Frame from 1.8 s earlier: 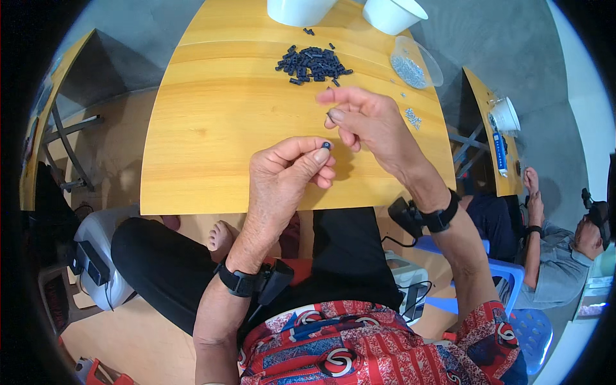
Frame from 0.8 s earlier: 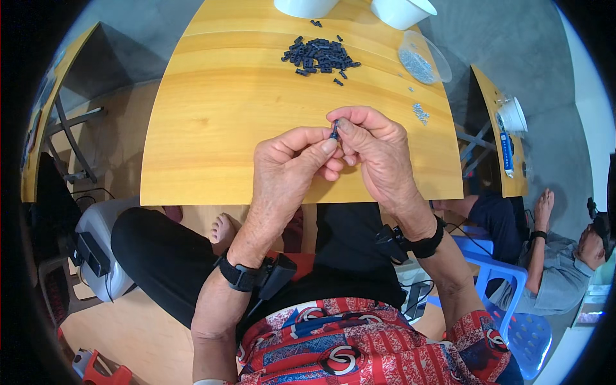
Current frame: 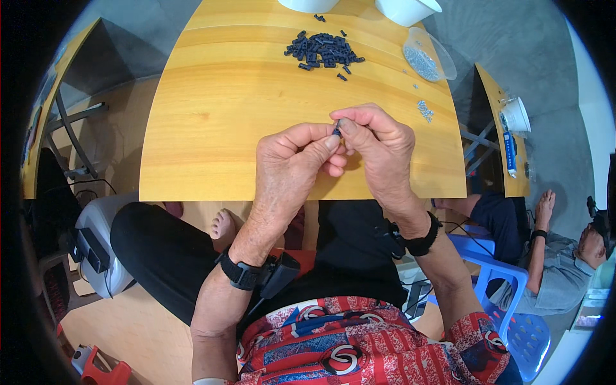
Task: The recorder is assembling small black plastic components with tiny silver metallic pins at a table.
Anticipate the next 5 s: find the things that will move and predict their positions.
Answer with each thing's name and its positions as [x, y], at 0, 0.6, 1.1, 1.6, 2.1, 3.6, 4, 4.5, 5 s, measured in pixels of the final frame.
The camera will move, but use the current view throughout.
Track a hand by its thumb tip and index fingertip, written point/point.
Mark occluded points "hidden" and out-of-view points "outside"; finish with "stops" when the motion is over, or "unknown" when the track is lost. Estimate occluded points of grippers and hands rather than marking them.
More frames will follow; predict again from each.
left hand: [333, 138]/[341, 134] [332, 138]/[339, 133] [333, 138]/[340, 132] [333, 136]/[340, 132] [334, 138]/[341, 135] [336, 142]/[343, 137] [334, 141]/[342, 138] [336, 140]/[342, 135] [334, 148]/[341, 147]
right hand: [341, 126]/[336, 120] [348, 118]/[337, 116] [345, 121]/[336, 118] [342, 127]/[340, 120] [342, 129]/[339, 123] [349, 131]/[344, 129] [346, 130]/[342, 125] [349, 156]/[360, 124] [345, 157]/[360, 152]

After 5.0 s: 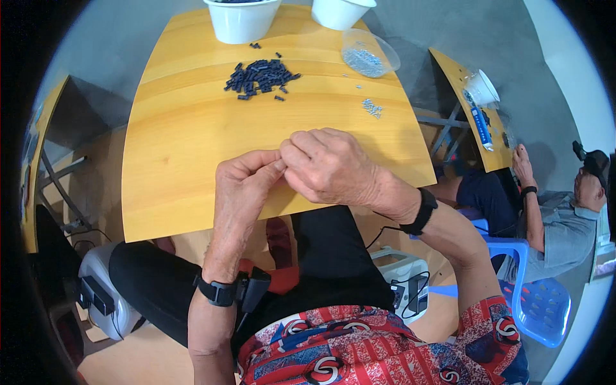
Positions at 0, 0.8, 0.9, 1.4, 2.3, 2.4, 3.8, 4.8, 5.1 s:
black plastic sleeve: hidden hidden hidden hidden hidden hidden [302, 124] [295, 155] [286, 150]
left hand: [279, 165]/[287, 163] [279, 170]/[290, 173] [278, 167]/[290, 170] [314, 168]/[316, 170] [305, 166]/[311, 164] [307, 166]/[313, 164] [275, 145]/[272, 132] [296, 164]/[294, 155] [286, 155]/[288, 150]
right hand: [291, 171]/[301, 163] [290, 183]/[303, 174] [288, 182]/[300, 171] [336, 175]/[337, 160] [443, 139]/[440, 131] [442, 136]/[438, 128] [306, 128]/[308, 124] [308, 162]/[305, 144] [356, 124]/[352, 117]

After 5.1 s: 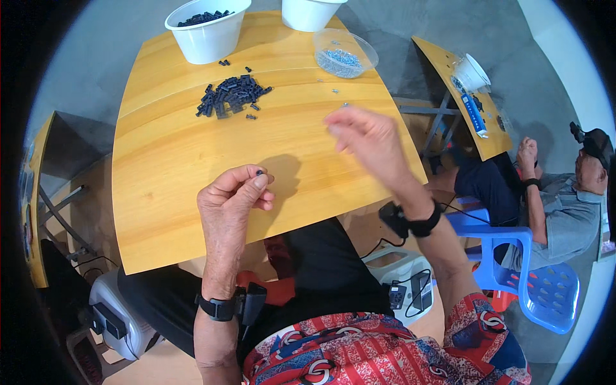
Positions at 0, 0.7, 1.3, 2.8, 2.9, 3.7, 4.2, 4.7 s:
black plastic sleeve: [260, 173] [274, 181] [277, 182] [283, 182] [282, 182] [281, 180] [287, 185] [288, 188]
left hand: [260, 179]/[262, 172] [271, 187]/[272, 181] [277, 189]/[276, 182] [280, 192]/[280, 184] [280, 192]/[279, 184] [278, 189]/[278, 182] [287, 193]/[285, 185] [288, 193]/[286, 189]
right hand: [331, 134]/[327, 127] [365, 128]/[361, 124] [351, 126]/[348, 119] [297, 161]/[293, 167] [295, 163]/[290, 167] [296, 174]/[288, 170] [291, 179]/[284, 158] [290, 182]/[278, 159]

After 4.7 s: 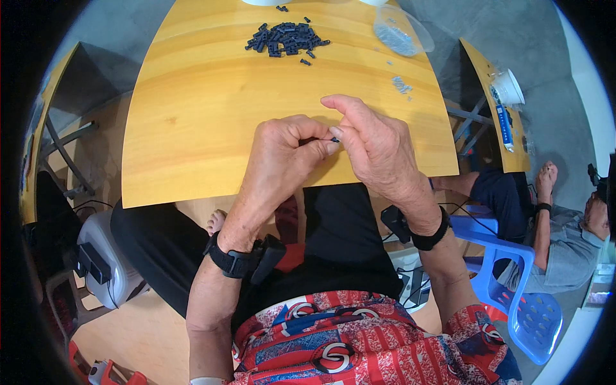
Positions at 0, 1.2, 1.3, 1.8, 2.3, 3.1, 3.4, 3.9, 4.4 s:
black plastic sleeve: [335, 140] [330, 126] [328, 128] [325, 128] [331, 134] [329, 135] [325, 132] [308, 116] [304, 113]
small black plastic insert: [305, 63] [305, 63] [305, 63] [305, 63] [305, 63] [305, 63] [305, 63] [305, 63] [304, 78]
left hand: [332, 146]/[329, 141] [328, 132]/[332, 128] [327, 132]/[332, 130] [322, 133]/[327, 132] [327, 137]/[330, 132] [328, 138]/[331, 136] [325, 135]/[329, 133] [303, 125]/[308, 118] [301, 121]/[306, 114]
right hand: [340, 133]/[334, 106] [350, 136]/[345, 126] [350, 136]/[343, 127] [344, 135]/[337, 127] [342, 128]/[334, 127] [338, 130]/[330, 130] [331, 129]/[324, 129] [320, 66]/[319, 61] [308, 77]/[302, 75]

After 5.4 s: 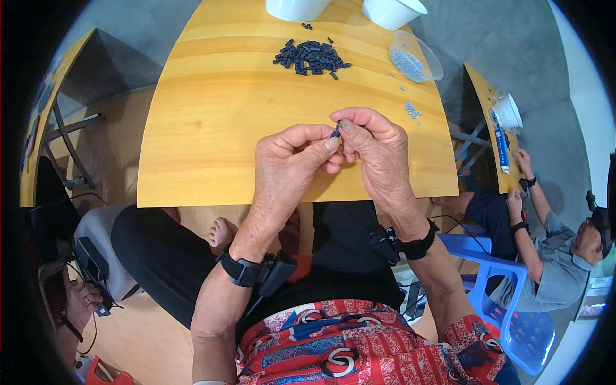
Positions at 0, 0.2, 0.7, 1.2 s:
right hand: [342, 125]/[334, 120] [341, 128]/[335, 123] [337, 131]/[333, 125] [340, 138]/[332, 129]

